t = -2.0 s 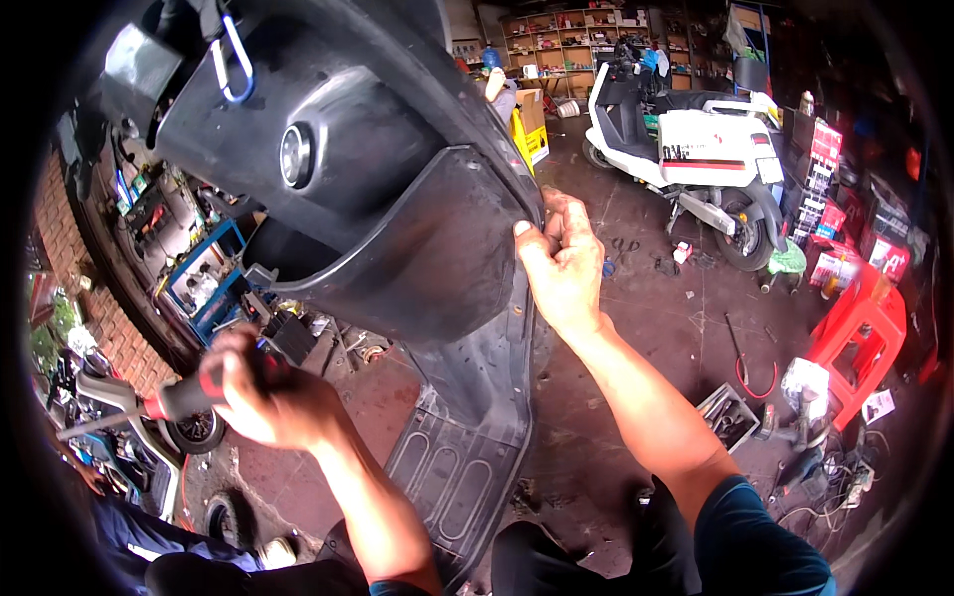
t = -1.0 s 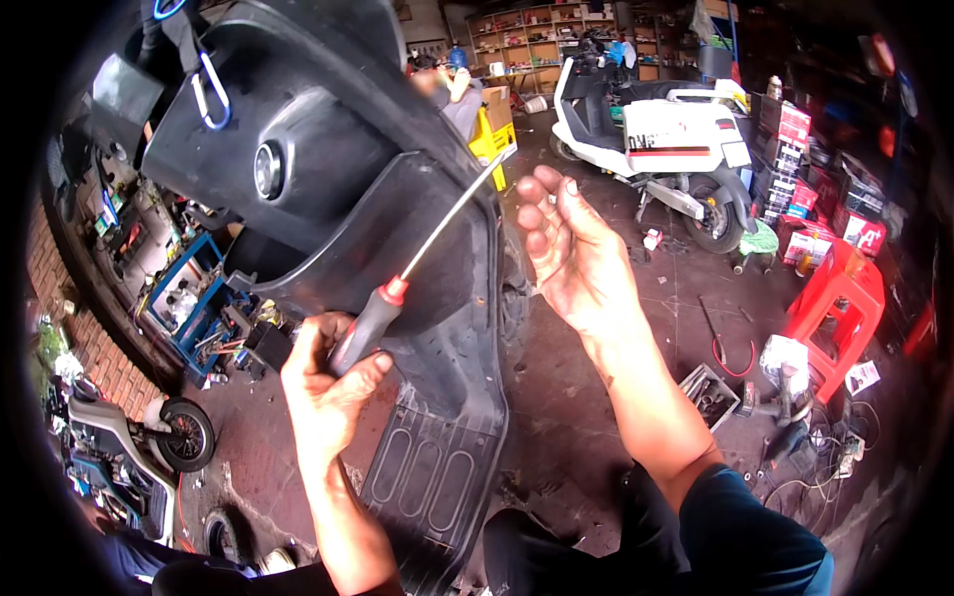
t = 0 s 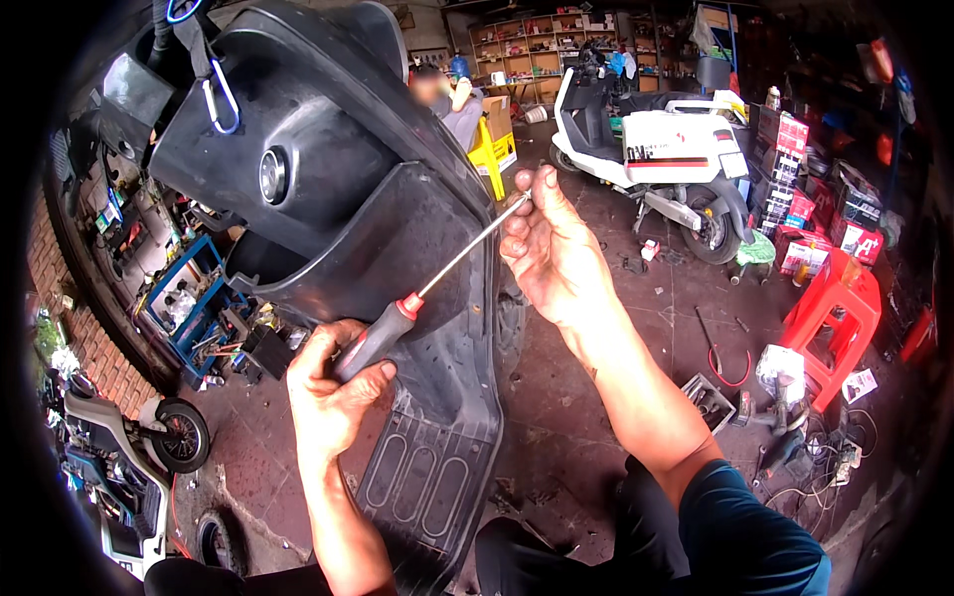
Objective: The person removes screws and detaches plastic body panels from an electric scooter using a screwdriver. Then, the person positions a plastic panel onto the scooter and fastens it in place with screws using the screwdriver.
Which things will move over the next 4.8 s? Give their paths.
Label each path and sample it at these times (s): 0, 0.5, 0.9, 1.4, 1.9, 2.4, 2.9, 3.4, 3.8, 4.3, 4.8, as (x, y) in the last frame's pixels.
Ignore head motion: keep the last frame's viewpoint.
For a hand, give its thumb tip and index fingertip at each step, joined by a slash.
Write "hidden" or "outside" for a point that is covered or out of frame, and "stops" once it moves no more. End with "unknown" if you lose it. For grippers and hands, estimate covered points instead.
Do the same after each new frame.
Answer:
red and grey screwdriver: (411, 304) (414, 304) (398, 304) (361, 317) (359, 335) (383, 356) (381, 340) (335, 314) (293, 395) (301, 371) (303, 369)
black plastic storage pocket panel: (391, 259) (391, 259) (391, 259) (391, 259) (391, 259) (387, 271) (387, 266) (387, 270) (434, 241) stops
small silver screw: (529, 194) (525, 194) (512, 170) (453, 117) (410, 135) (428, 187) (431, 176) (426, 177) (422, 184) stops
left hand: (392, 367)/(372, 338) (392, 362)/(371, 337) (392, 369)/(364, 337) (370, 380)/(343, 338) (375, 397)/(347, 361) (400, 415)/(370, 401) (392, 413)/(366, 403) (329, 400)/(298, 387) (325, 403)/(289, 384) (303, 426)/(258, 405) (298, 427)/(253, 411)
right hand: (554, 173)/(521, 179) (549, 176)/(517, 175) (545, 165)/(512, 163) (444, 191)/(430, 151) (439, 169)/(412, 152) (443, 170)/(453, 126) (444, 179)/(448, 133) (441, 185)/(446, 138) (296, 325)/(303, 287) (310, 292)/(325, 296) (297, 292)/(317, 295)

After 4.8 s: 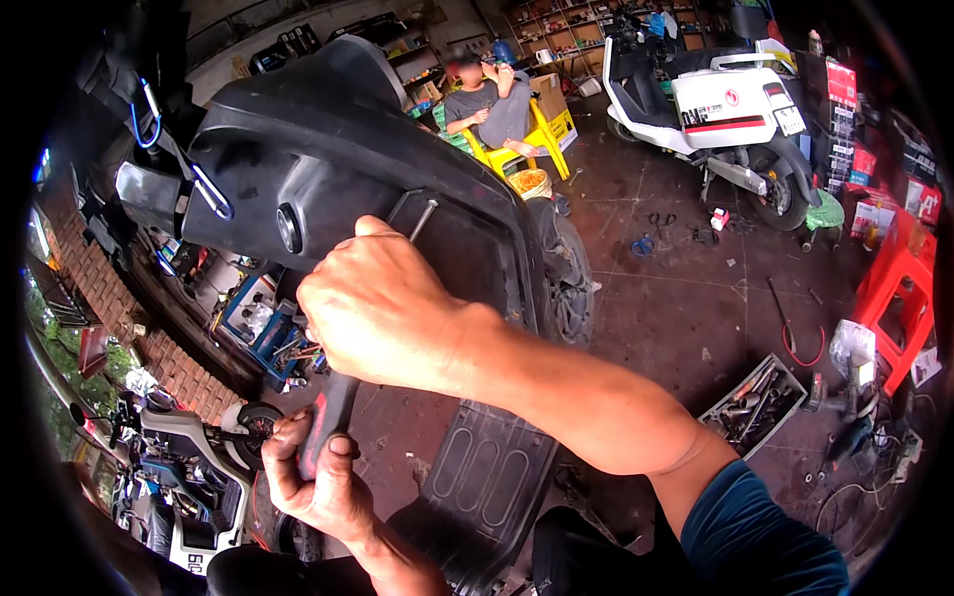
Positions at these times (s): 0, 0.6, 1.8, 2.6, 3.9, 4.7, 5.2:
red and grey screwdriver: (341, 387) (312, 372) (326, 318) (311, 313) (368, 342) (330, 331) (332, 324)
black plastic storage pocket panel: (452, 256) (452, 256) (415, 282) (408, 285) (433, 332) (396, 302) (404, 295)
small silver screw: (432, 203) (427, 206) (436, 198) (427, 203) (424, 240) (420, 203) (430, 200)
left hand: (338, 437)/(301, 424) (289, 434)/(256, 412) (226, 434)/(201, 405) (235, 412)/(200, 386) (330, 428)/(306, 414) (276, 452)/(238, 428) (273, 435)/(237, 413)
right hand: (330, 321)/(349, 321) (318, 306)/(318, 295) (436, 214)/(484, 143) (432, 216)/(479, 146) (507, 293)/(530, 269) (489, 290)/(482, 303) (496, 287)/(494, 300)

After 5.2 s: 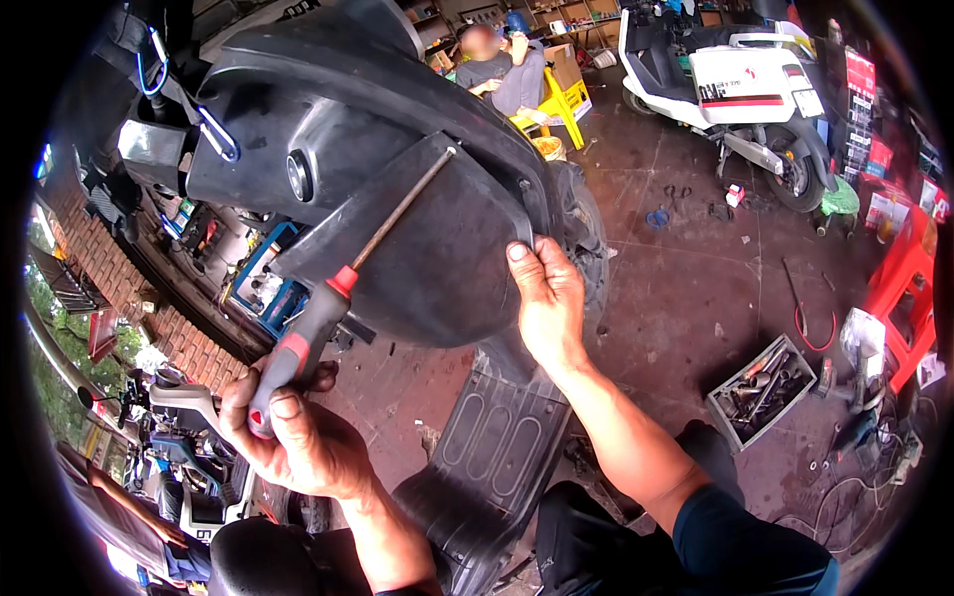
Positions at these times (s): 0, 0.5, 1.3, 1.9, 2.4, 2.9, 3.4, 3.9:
red and grey screwdriver: (344, 280) (356, 289) (366, 283) (359, 282) (365, 287) (365, 289) (355, 294) (360, 300)
black plastic storage pocket panel: (420, 253) (425, 249) (433, 242) (431, 240) stops
left hand: (279, 399)/(241, 377) (312, 415)/(265, 395) (301, 403)/(281, 368) (302, 403)/(271, 366) (305, 397)/(279, 361) (343, 392)/(297, 354) (346, 394)/(311, 345) (363, 394)/(322, 341)

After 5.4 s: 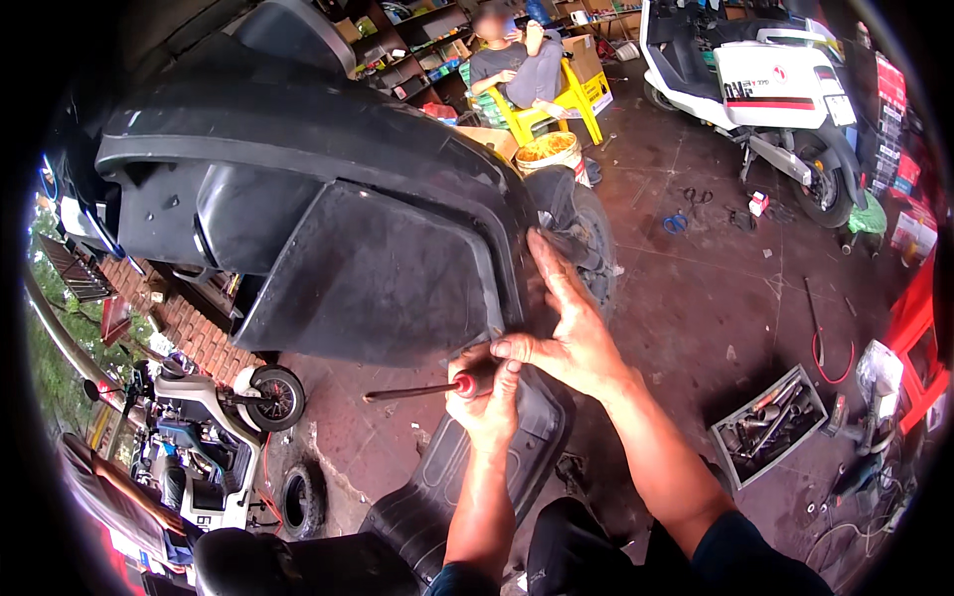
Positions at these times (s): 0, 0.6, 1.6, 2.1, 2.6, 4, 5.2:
red and grey screwdriver: (464, 384) (459, 377) (467, 358) (470, 370) (476, 362) (345, 348) (336, 349)
black plastic storage pocket panel: (376, 280) (379, 278) (379, 283) (384, 283) (383, 284) (415, 267) (411, 270)
small silver screw: (364, 194) (364, 194) (364, 194) (364, 194) (364, 194) (409, 167) (404, 171)
left hand: (517, 361)/(490, 347) (515, 355)/(490, 353) (515, 343)/(494, 345) (523, 354)/(500, 354) (523, 346)/(501, 347) (357, 434)/(311, 390) (346, 433)/(298, 387)
right hand: (497, 354)/(535, 236) (503, 259)/(535, 183) (492, 287)/(531, 192) (507, 238)/(513, 163) (505, 234)/(514, 165) (515, 314)/(529, 293) (514, 314)/(527, 294)

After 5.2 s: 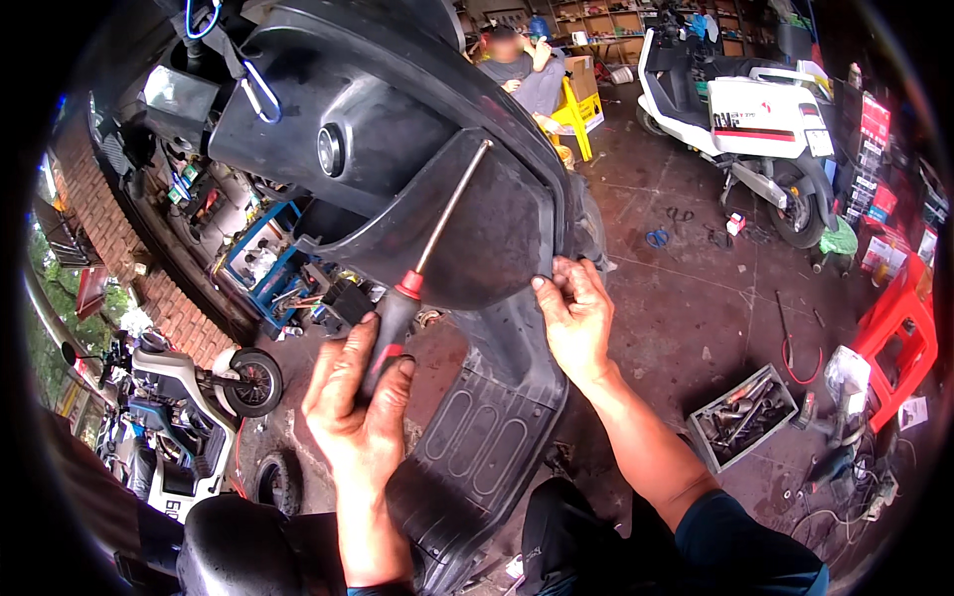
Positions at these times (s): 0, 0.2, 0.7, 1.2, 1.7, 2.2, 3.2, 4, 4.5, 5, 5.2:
red and grey screwdriver: (411, 282) (380, 250) (366, 223) (343, 234) (335, 243) (319, 221) (323, 242) (380, 251) (383, 283) (354, 299) (353, 289)
black plastic storage pocket panel: (453, 237) (453, 232) (451, 234) (445, 233) (439, 232) (436, 231) (436, 230) (457, 224) (448, 234) (436, 251) (434, 253)
left hand: (406, 365)/(366, 316) (336, 345)/(328, 284) (251, 338)/(204, 302) (230, 325)/(194, 314) (239, 375)/(177, 332) (194, 326)/(148, 287) (212, 355)/(169, 315) (285, 369)/(289, 312) (337, 360)/(345, 333) (313, 368)/(310, 347) (332, 376)/(283, 327)
right hand: (542, 281)/(552, 265) (543, 279)/(553, 263) (541, 279)/(551, 263) (538, 278)/(547, 261) (537, 277)/(543, 261) (537, 278)/(545, 262) (536, 273)/(581, 235) (543, 264)/(588, 222) (535, 269)/(576, 227) (527, 278)/(572, 230) (522, 280)/(570, 231)

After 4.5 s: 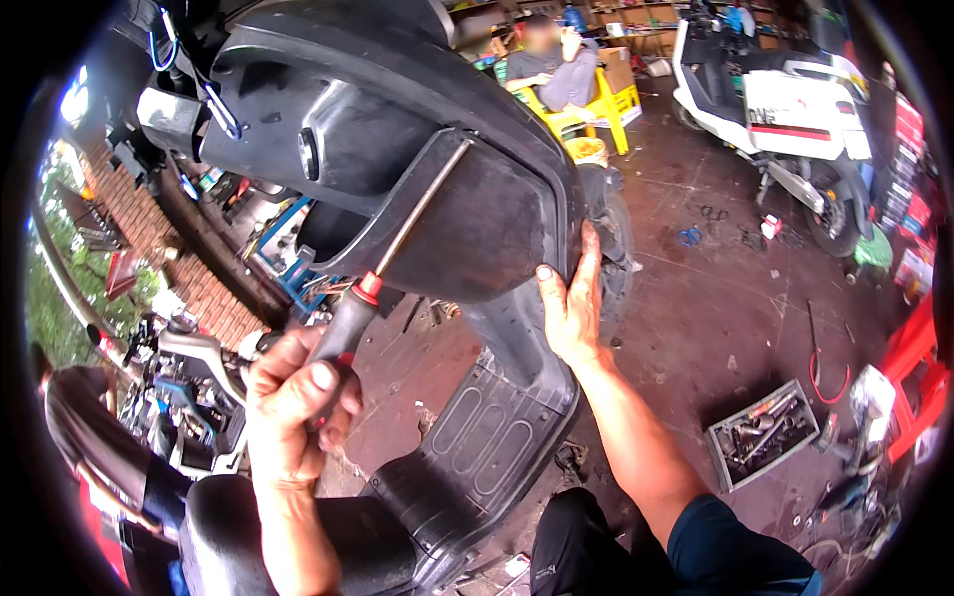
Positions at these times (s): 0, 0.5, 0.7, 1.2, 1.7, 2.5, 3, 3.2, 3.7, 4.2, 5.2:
red and grey screwdriver: (368, 285) (339, 299) (331, 292) (337, 291) (351, 290) (343, 287) (337, 286) (343, 283) (340, 282) (318, 255) (343, 271)
black plastic storage pocket panel: (455, 231) (440, 248) (437, 250) (438, 247) (443, 242) (444, 239) (442, 239) (445, 239) (443, 235) (447, 228) (457, 228)
small silver screw: (471, 142) (453, 158) (455, 153) (461, 152) (463, 147) (462, 147) (461, 148) (465, 146) (464, 145) (469, 136) (473, 138)
left hand: (316, 359)/(332, 332) (290, 367)/(295, 345) (302, 376)/(261, 328) (271, 362)/(264, 341) (268, 357)/(302, 349) (272, 350)/(297, 344) (322, 376)/(284, 328) (303, 370)/(297, 335) (302, 359)/(301, 340) (293, 352)/(243, 291) (281, 328)/(303, 328)

